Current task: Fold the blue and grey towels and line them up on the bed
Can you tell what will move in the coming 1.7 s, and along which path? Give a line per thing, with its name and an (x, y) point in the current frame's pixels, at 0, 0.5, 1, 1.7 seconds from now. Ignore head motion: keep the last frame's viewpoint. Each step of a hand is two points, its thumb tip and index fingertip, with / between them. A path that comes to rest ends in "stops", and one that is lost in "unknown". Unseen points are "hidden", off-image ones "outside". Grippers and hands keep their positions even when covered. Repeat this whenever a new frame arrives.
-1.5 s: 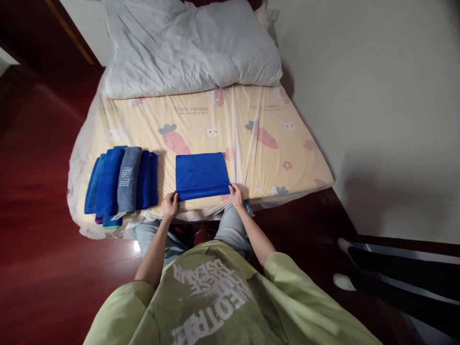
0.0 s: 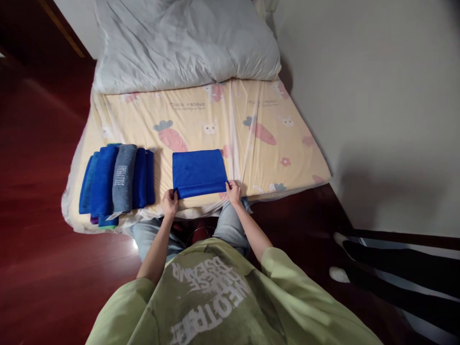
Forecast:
left hand: (175, 192)/(175, 191) (176, 194)/(178, 191) (181, 201)/(183, 190) (174, 201)/(176, 196)
right hand: (227, 182)/(227, 183) (227, 186)/(223, 184) (227, 193)/(221, 184) (229, 192)/(225, 188)

